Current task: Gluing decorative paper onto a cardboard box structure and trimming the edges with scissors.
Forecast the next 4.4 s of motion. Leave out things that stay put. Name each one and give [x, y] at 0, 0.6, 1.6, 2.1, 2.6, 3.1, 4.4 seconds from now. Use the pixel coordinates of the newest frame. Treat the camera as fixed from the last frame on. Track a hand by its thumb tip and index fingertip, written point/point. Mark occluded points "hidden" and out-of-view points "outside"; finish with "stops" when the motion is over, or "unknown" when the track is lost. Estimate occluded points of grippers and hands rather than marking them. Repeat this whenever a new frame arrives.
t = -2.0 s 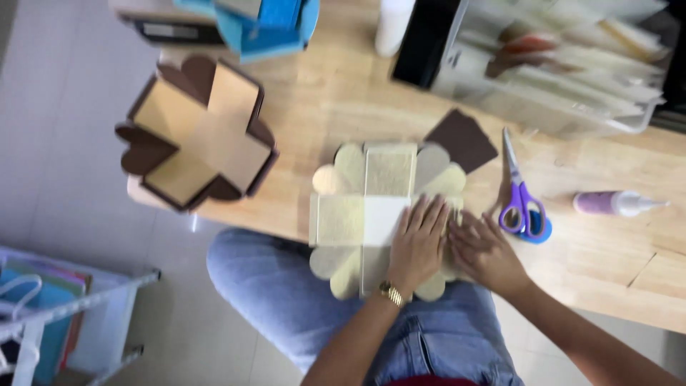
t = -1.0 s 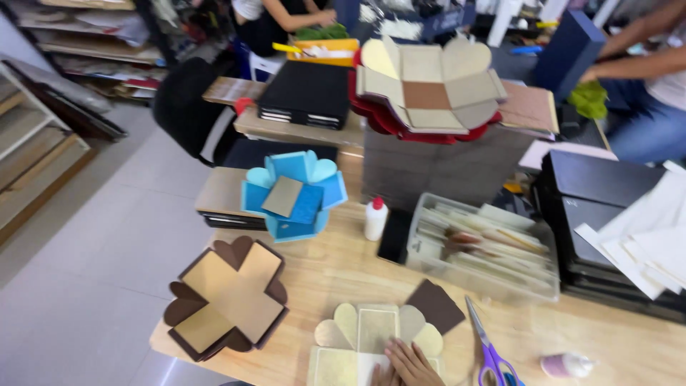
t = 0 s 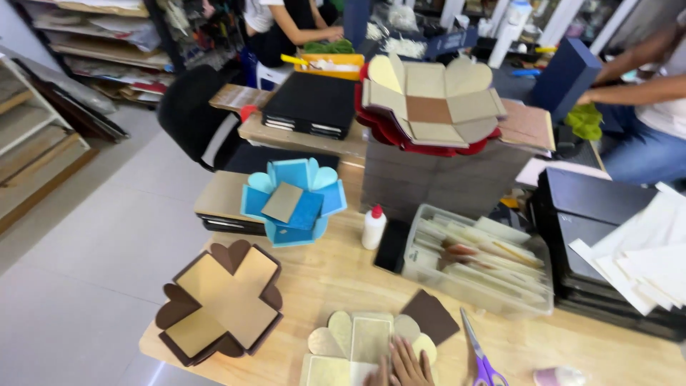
left hand: outside/[370, 359] [363, 359]/[345, 328] [374, 367]/[355, 331] [371, 368]/[353, 335] [367, 366]/[347, 331] [326, 378]/[305, 346] outside/[371, 343]
right hand: [391, 369]/[391, 342] [377, 364]/[377, 334] [380, 363]/[378, 331] [377, 366]/[376, 337] [431, 347]/[441, 326] [421, 370]/[436, 343] outside/[385, 337]

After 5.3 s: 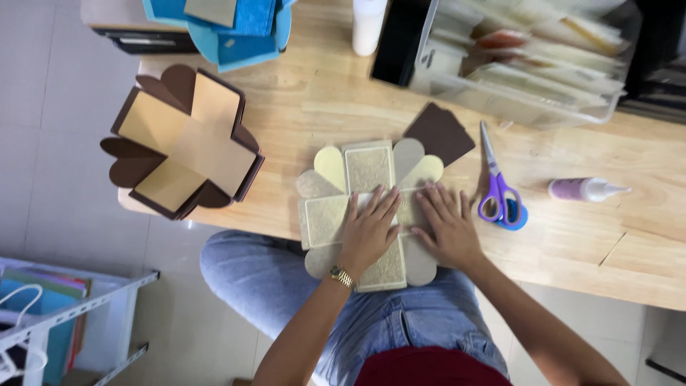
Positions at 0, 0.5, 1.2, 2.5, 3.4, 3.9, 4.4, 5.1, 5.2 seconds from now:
left hand: [401, 224]/[401, 194] [403, 224]/[398, 192] [393, 226]/[400, 190] [373, 214]/[362, 175] [367, 197]/[354, 165] [366, 197]/[359, 167] [364, 197]/[355, 167] [376, 205]/[366, 178] [378, 206]/[368, 179]
right hand: [410, 231]/[417, 194] [391, 187]/[390, 157] [401, 223]/[399, 213] [382, 185]/[366, 166] [367, 215]/[372, 175] [371, 220]/[376, 178] [370, 218]/[374, 177] [376, 218]/[375, 180] [376, 219]/[375, 181]

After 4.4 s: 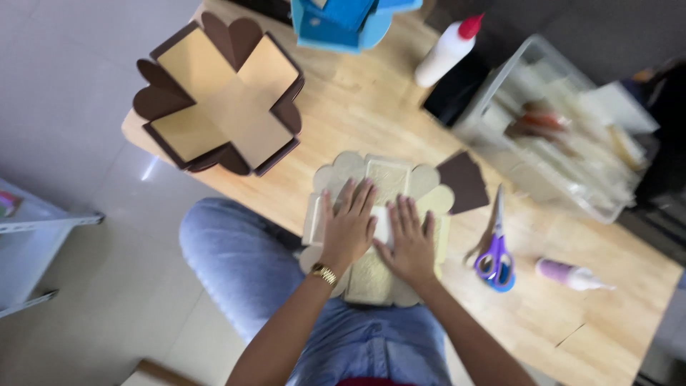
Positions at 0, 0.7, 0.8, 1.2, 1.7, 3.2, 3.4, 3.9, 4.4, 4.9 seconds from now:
left hand: [375, 219]/[377, 187] [385, 230]/[383, 201] [385, 232]/[384, 203] [386, 235]/[382, 203] [390, 236]/[382, 203] [384, 270]/[382, 206] stops
right hand: [372, 240]/[389, 203] [377, 242]/[388, 206] [377, 243]/[388, 207] [376, 244]/[387, 207] [383, 244]/[388, 207] [378, 265]/[386, 207] stops

